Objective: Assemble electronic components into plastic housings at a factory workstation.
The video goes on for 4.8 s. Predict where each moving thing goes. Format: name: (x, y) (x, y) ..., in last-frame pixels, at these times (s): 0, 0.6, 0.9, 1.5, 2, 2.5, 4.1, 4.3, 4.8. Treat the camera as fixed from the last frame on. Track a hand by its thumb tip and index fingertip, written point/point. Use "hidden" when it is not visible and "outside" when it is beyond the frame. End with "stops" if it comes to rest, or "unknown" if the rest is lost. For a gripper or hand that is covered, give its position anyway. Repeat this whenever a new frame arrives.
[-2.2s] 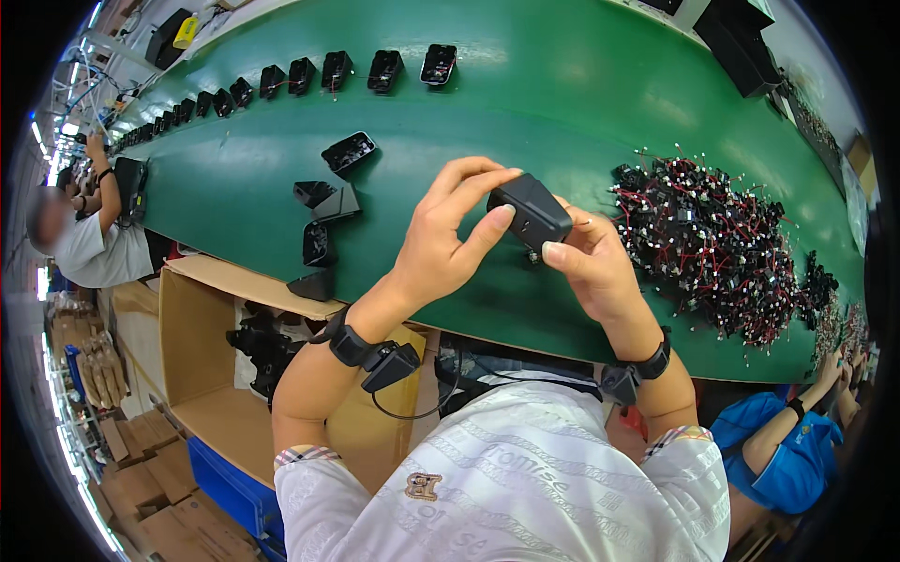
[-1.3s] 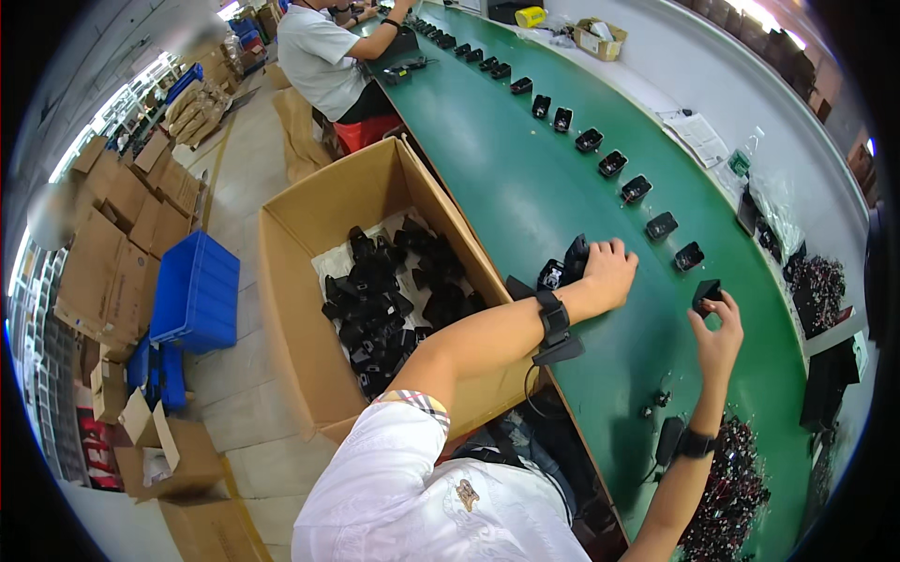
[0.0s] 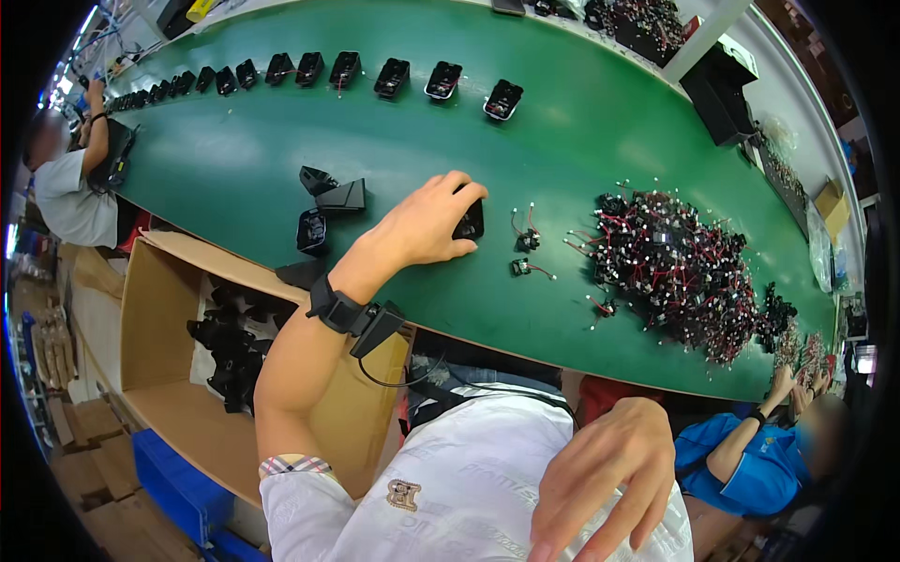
black plastic housing: (468, 218) (470, 216) (480, 225) (515, 228) (522, 230) (522, 236) (526, 240) (525, 236) (524, 253)
small wired electronic component: (522, 267) (522, 267) (511, 267) (518, 233) (521, 254) (514, 255) (520, 259) (520, 255) (517, 271)
left hand: (468, 244)/(482, 197) (466, 244)/(482, 188) (476, 256)/(494, 196) (505, 276)/(523, 201) (510, 282)/(523, 202) (512, 291)/(524, 212) (519, 278)/(526, 211) (519, 279)/(524, 208) (512, 300)/(530, 227)
right hand: (660, 547)/(584, 561) (541, 292)/(534, 273) (529, 268)/(525, 260) (525, 246)/(526, 233) (532, 257)/(531, 244) (522, 264)/(528, 254) (526, 264)/(536, 258) (528, 267)/(535, 252) (529, 285)/(525, 269)

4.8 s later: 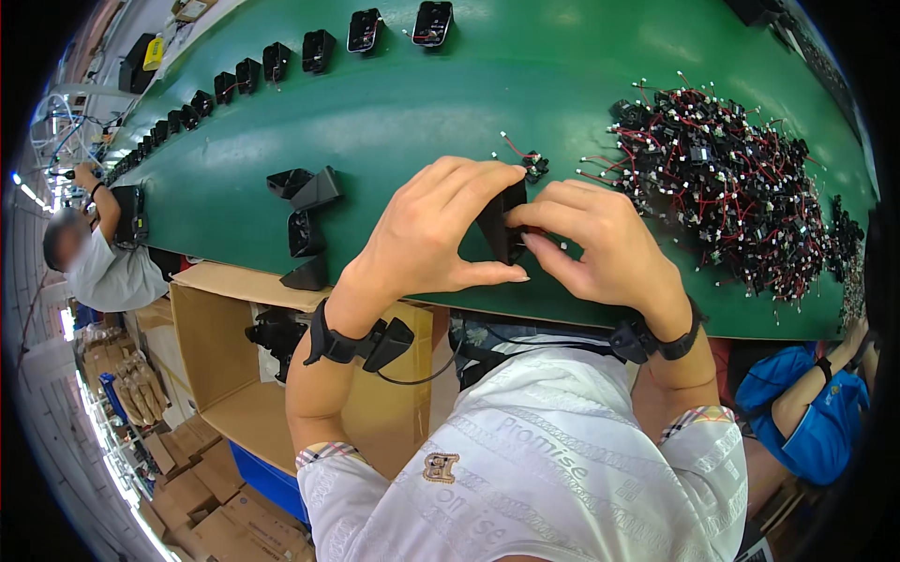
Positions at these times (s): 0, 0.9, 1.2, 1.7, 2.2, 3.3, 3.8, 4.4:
black plastic housing: (503, 219) (497, 219) (498, 218) (494, 223) (474, 219) (462, 26) (431, 31) (431, 31)
black plastic housing: (318, 190) (318, 190) (318, 190) (318, 190) (318, 190) hidden hidden (460, 159)
left hand: (518, 265)/(517, 175) (520, 277)/(513, 166) (511, 292)/(514, 168) (528, 279)/(528, 171) (525, 231)/(502, 166) (358, 168)/(353, 143) (421, 178)/(438, 143) (458, 193)/(450, 164)
right hand: (536, 243)/(524, 227) (529, 235)/(544, 222) (525, 238)/(542, 227) (527, 251)/(525, 234) (542, 225)/(508, 213) (480, 47)/(477, 25) (545, 167)/(543, 143) (551, 171)/(552, 147)

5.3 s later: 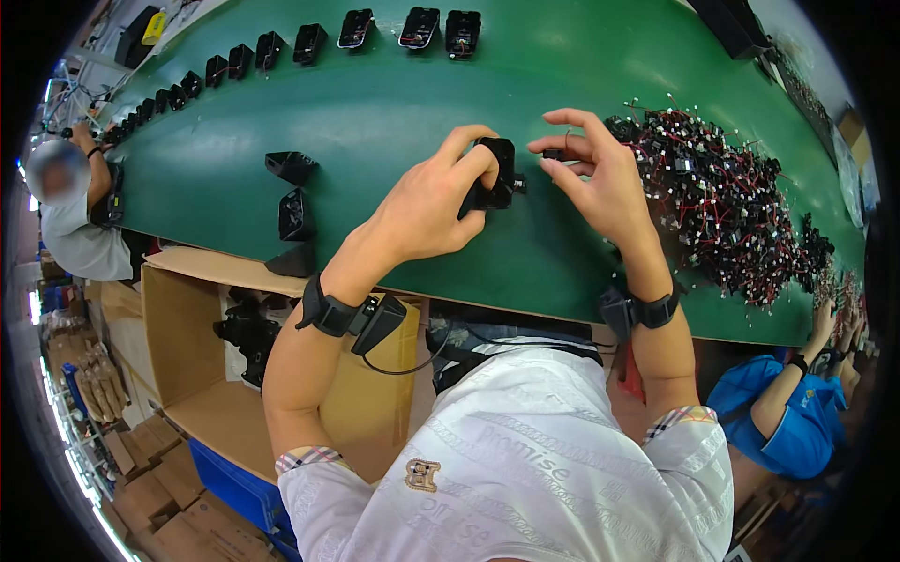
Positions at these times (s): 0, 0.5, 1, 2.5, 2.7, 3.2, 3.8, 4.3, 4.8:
black plastic housing: (489, 174) (505, 181) (505, 165) (517, 172) (531, 176) (531, 197) (525, 160) (495, 171) (509, 195)
small wired electronic component: (554, 155) (529, 173) (519, 178) (530, 167) (532, 170) (530, 174) (528, 178) (501, 176) hidden
left hand: (470, 211)/(478, 182) (502, 222)/(506, 137) (501, 216)/(499, 127) (500, 246)/(518, 132) (506, 250)/(522, 130) (507, 261)/(527, 143) (466, 141)/(513, 154) (466, 149)/(496, 172) (494, 148)/(474, 215)
right hand: (552, 162)/(551, 137) (547, 170)/(537, 162) (539, 191)/(528, 181) (536, 176)/(543, 165) (533, 181)/(541, 170) (531, 193)/(543, 149) (523, 213)/(526, 167) (508, 232)/(508, 184) (519, 233)/(500, 198)

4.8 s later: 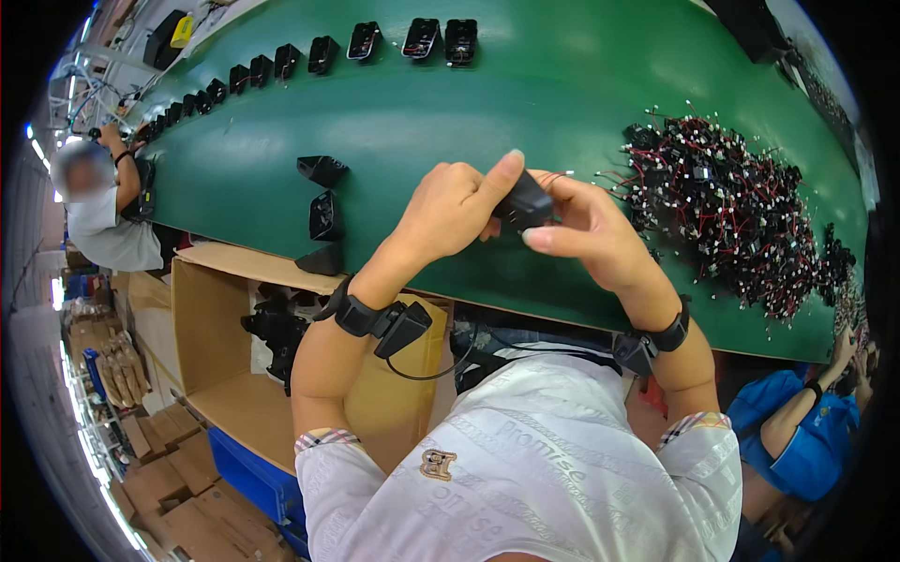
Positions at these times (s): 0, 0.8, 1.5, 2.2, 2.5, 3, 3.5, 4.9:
black plastic housing: (522, 201) (515, 43) (494, 41) stops
black plastic housing: (322, 170) (336, 176) (376, 165) (540, 172) (533, 181) (544, 200) (552, 211) (557, 274)
small wired electronic component: hidden (546, 176) (553, 177) (585, 160) (580, 187) (569, 217) (562, 227) (561, 261)
left hand: (513, 155)/(495, 219) (358, 184)/(331, 144) (394, 198)/(378, 168) (539, 198)/(541, 158) (539, 217)/(547, 147) (549, 230)/(545, 170) (549, 237)/(553, 182) (547, 294)/(592, 247)
right hand: (535, 238)/(518, 204) (514, 67)/(519, 45) (551, 197)/(547, 175) (599, 170)/(598, 162) (593, 190)/(596, 180) (575, 211)/(583, 201) (569, 225)/(575, 216) (567, 266)/(587, 253)

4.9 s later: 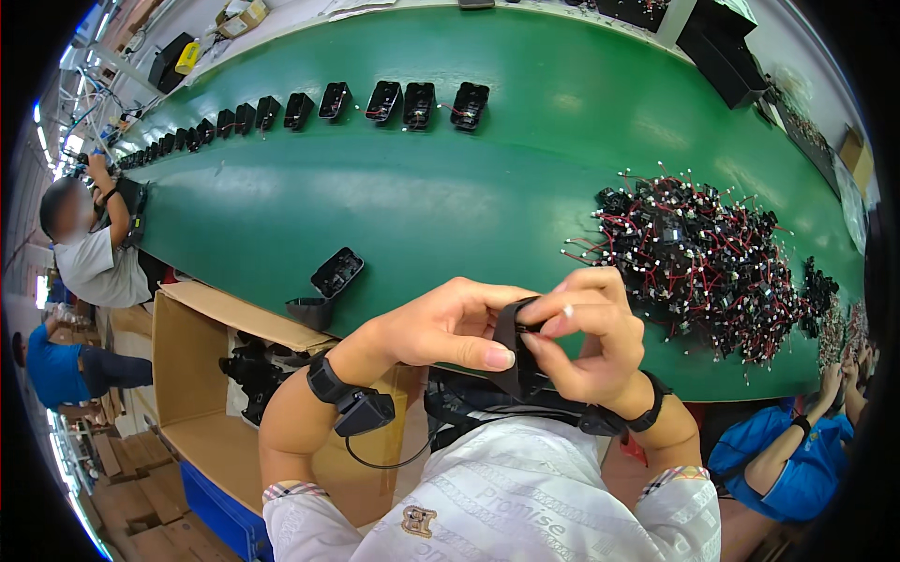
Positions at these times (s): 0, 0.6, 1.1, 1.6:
black plastic housing: (516, 347) (531, 314) (567, 288) (548, 277)
left hand: (508, 365)/(556, 317) (531, 324)/(547, 299) (525, 312)/(498, 268) (526, 307)/(517, 248)
right hand: (530, 337)/(548, 325) (529, 365)/(531, 300) (631, 287)/(522, 254) (620, 281)/(523, 259)

